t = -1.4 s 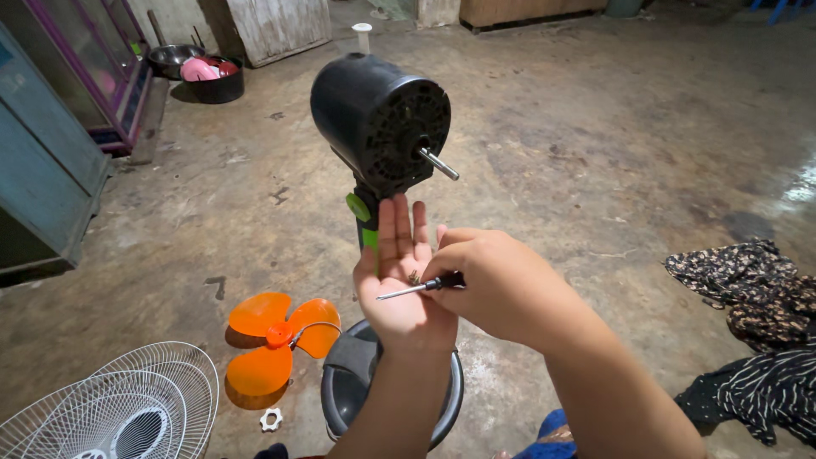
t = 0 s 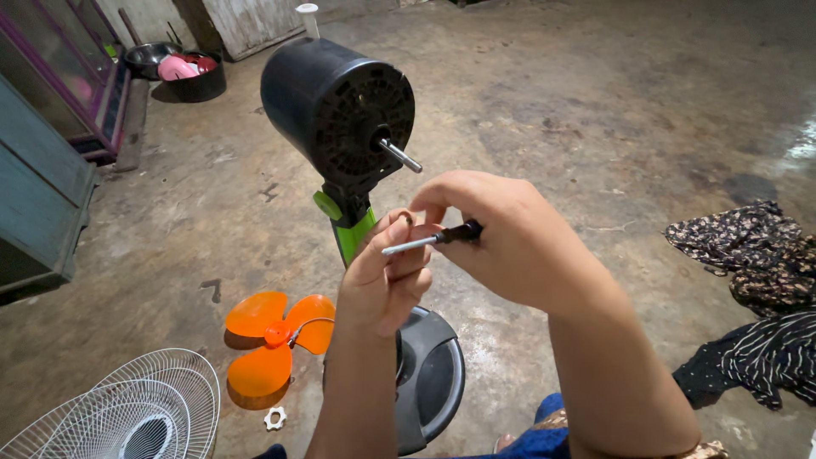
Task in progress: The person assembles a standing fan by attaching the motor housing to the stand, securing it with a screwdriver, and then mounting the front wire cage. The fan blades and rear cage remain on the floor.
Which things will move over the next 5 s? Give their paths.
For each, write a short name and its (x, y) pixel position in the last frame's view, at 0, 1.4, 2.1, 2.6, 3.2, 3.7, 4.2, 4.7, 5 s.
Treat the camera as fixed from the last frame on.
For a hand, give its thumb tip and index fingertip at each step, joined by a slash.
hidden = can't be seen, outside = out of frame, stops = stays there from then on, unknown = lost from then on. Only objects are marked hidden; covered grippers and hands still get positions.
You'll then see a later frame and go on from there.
black-handled screwdriver: (440, 237) (447, 133) (458, 135) (474, 116) (469, 129) (471, 124) (480, 145) (456, 158) (451, 156)
small metal screw: (411, 219) hidden hidden hidden hidden (397, 127) stops
left hand: (396, 223)/(411, 219) (326, 198)/(316, 167) (360, 209)/(333, 167) (357, 216)/(335, 174) (363, 217)/(353, 195) (360, 212)/(337, 172) (355, 213)/(321, 170) (347, 214)/(326, 220) (380, 229)/(364, 235)
right hand: (435, 248)/(418, 211) (409, 133)/(416, 115) (422, 130)/(423, 114) (419, 126)/(434, 120) (418, 129)/(427, 108) (463, 152)/(459, 120) (490, 160)/(488, 136) (462, 178)/(462, 151) (463, 177)/(459, 151)

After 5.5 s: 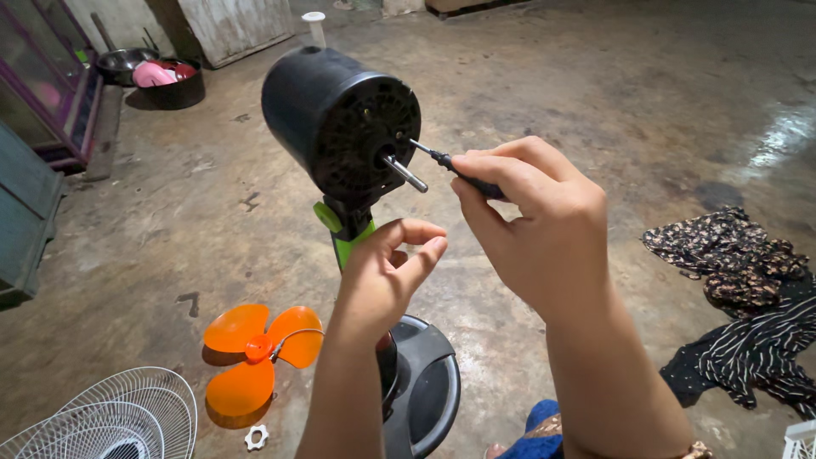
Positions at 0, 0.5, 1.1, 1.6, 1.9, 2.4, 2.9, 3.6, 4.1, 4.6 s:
black-handled screwdriver: (450, 163) (450, 158) (447, 158) (438, 158) (440, 158) (432, 161) (426, 160) (437, 162) stops
small metal screw: (399, 135) (399, 135) (399, 135) (399, 135) (399, 135) (399, 135) (381, 129) stops
left hand: (441, 242)/(440, 236) (420, 222)/(426, 212) (414, 220)/(419, 206) (414, 217)/(421, 204) (415, 216)/(422, 204) (418, 217)/(424, 204) (412, 202)/(423, 188) (404, 161)/(432, 150) (404, 158)/(427, 155) (399, 159)/(424, 149)
right hand: (459, 182)/(460, 157) (472, 180)/(464, 151) (462, 180)/(460, 150) (454, 180)/(454, 159) (454, 182)/(454, 158) (448, 186)/(445, 156) (439, 186)/(440, 156) (437, 179)/(467, 169) (441, 186)/(456, 149) (441, 206)/(471, 171)

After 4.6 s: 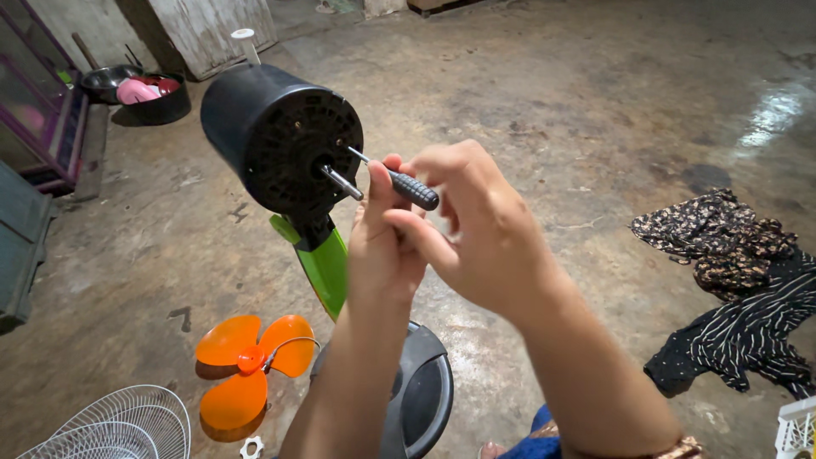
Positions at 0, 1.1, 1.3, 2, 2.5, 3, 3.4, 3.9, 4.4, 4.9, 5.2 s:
black-handled screwdriver: (398, 181) (398, 177) (396, 175) (403, 181) (395, 179) (402, 168) (408, 169) (406, 166) (407, 166) (422, 119) (400, 165)
green fan stand with black motor head: (296, 179) (296, 179) (296, 179) (296, 179) (296, 179) (296, 179) (314, 184) (316, 186) (317, 184) (320, 195) (306, 217)
left hand: (365, 172)/(391, 160) (372, 180)/(391, 163) (370, 172)/(393, 160) (368, 173)/(390, 159) (372, 177)/(392, 166) (309, 225)/(261, 203) (328, 229)/(302, 202) (330, 231)/(301, 203) (331, 226)/(302, 199) (334, 251)/(331, 233) (336, 279)/(329, 259)
right hand: (398, 220)/(425, 184) (402, 201)/(434, 189) (403, 199)/(416, 174) (396, 212)/(421, 168) (406, 199)/(404, 179) (417, 190)/(415, 158) (413, 194)/(433, 186) (410, 185)/(425, 173) (416, 175)/(432, 191) (421, 137)/(414, 134) (393, 188)/(390, 186)

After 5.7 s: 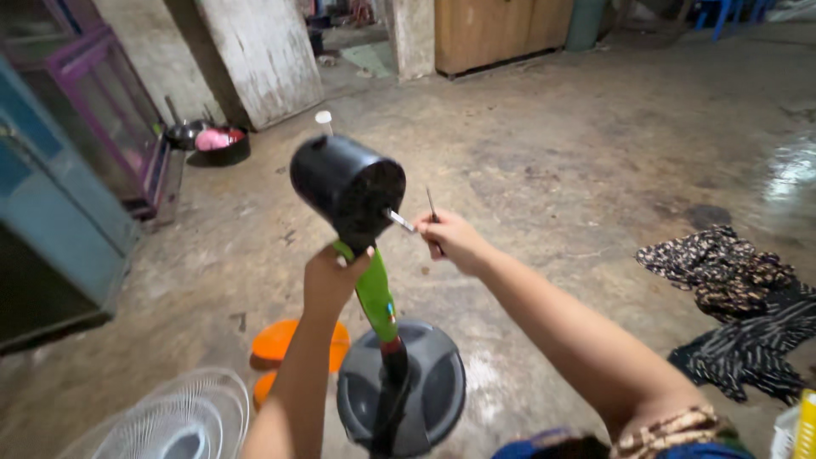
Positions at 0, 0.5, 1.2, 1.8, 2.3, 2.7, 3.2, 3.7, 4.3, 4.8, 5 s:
black-handled screwdriver: (435, 221) (467, 268) (466, 212) (469, 182) (461, 217) (421, 274) (431, 257) (453, 220) (435, 230) (431, 227) (428, 224)
green fan stand with black motor head: (354, 219) (345, 221) (367, 233) (354, 215) (354, 215) (354, 215) (354, 215) (354, 215) (354, 215) (366, 211) (366, 214)
left hand: (370, 252)/(357, 248) (363, 252)/(347, 252) (379, 267)/(363, 265) (432, 238)/(422, 259) (399, 239)/(399, 246) (385, 240)/(402, 231) (392, 241)/(405, 237) (402, 236)/(409, 240) (320, 239)/(323, 250) (366, 246)/(305, 199) (377, 254)/(352, 221)
right hand: (421, 227)/(416, 229) (454, 272)/(448, 278) (449, 215)/(443, 221) (452, 187)/(444, 192) (433, 220)/(442, 225) (420, 286)/(399, 266) (418, 271)/(410, 252) (418, 239)/(416, 231) (390, 233)/(393, 222) (386, 227)/(392, 228) (387, 224)/(392, 227)

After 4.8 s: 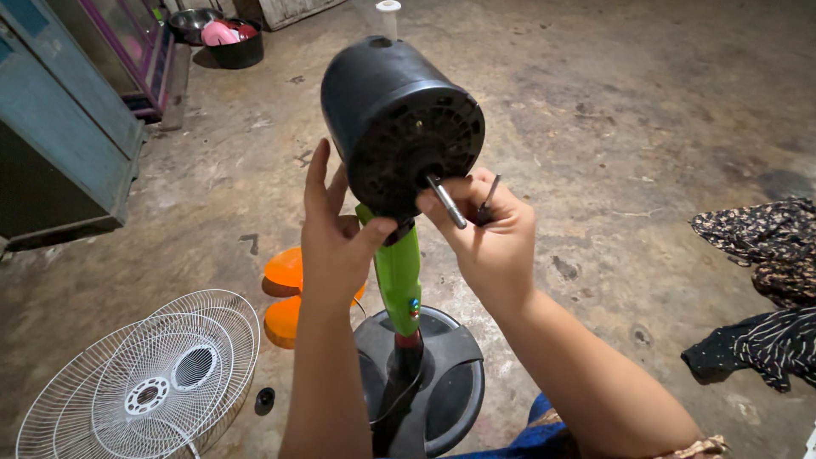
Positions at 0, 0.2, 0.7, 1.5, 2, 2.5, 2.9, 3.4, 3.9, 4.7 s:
black-handled screwdriver: (486, 207) (482, 202) (489, 192) (486, 192) (522, 165) (470, 231) (463, 233) (459, 229) (460, 236) (453, 228)
left hand: (395, 224)/(318, 150) (407, 229)/(376, 180) (378, 216)/(381, 182) (421, 211)/(371, 181) (414, 195)/(368, 169) (420, 197)/(377, 166) (417, 201)/(374, 170) (415, 198)/(376, 170) (415, 201)/(380, 172) (424, 235)/(381, 215)
right hand: (424, 202)/(432, 203) (426, 197)/(431, 201) (428, 193)/(460, 200) (427, 196)/(462, 206) (525, 195)/(518, 178) (474, 256)/(480, 233) (464, 254)/(468, 228) (461, 251)/(464, 228) (477, 274)/(467, 224) (468, 249)/(478, 240)

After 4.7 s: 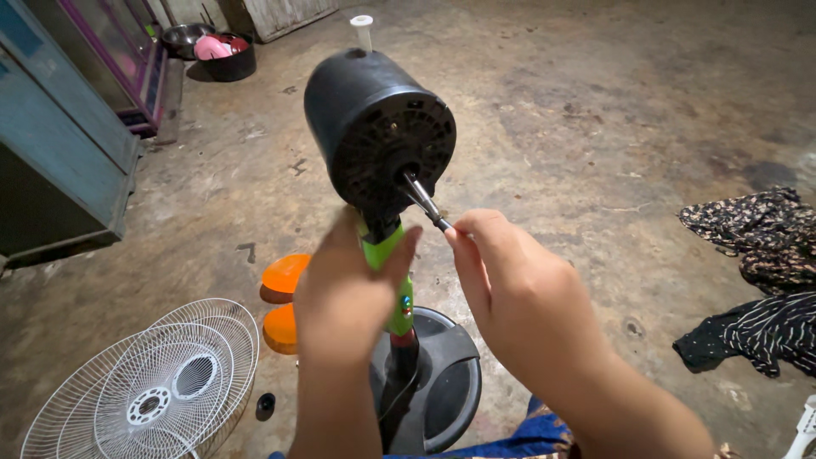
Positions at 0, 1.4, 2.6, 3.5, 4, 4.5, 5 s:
black-handled screwdriver: (441, 223) (453, 236) (449, 252) (451, 238) (448, 242) (440, 235) (441, 233)
left hand: (415, 232)/(373, 215) (428, 216)/(451, 224) (421, 233)/(444, 245) (426, 226)/(452, 235) (421, 232)/(441, 231) (416, 224)/(440, 222) (424, 240)/(428, 255)
right hand: (456, 242)/(465, 234) (460, 269)/(496, 272) (468, 298)/(468, 274) (457, 267)/(466, 235) (444, 265)/(479, 263) (465, 272)/(456, 248) (461, 266)/(460, 243)

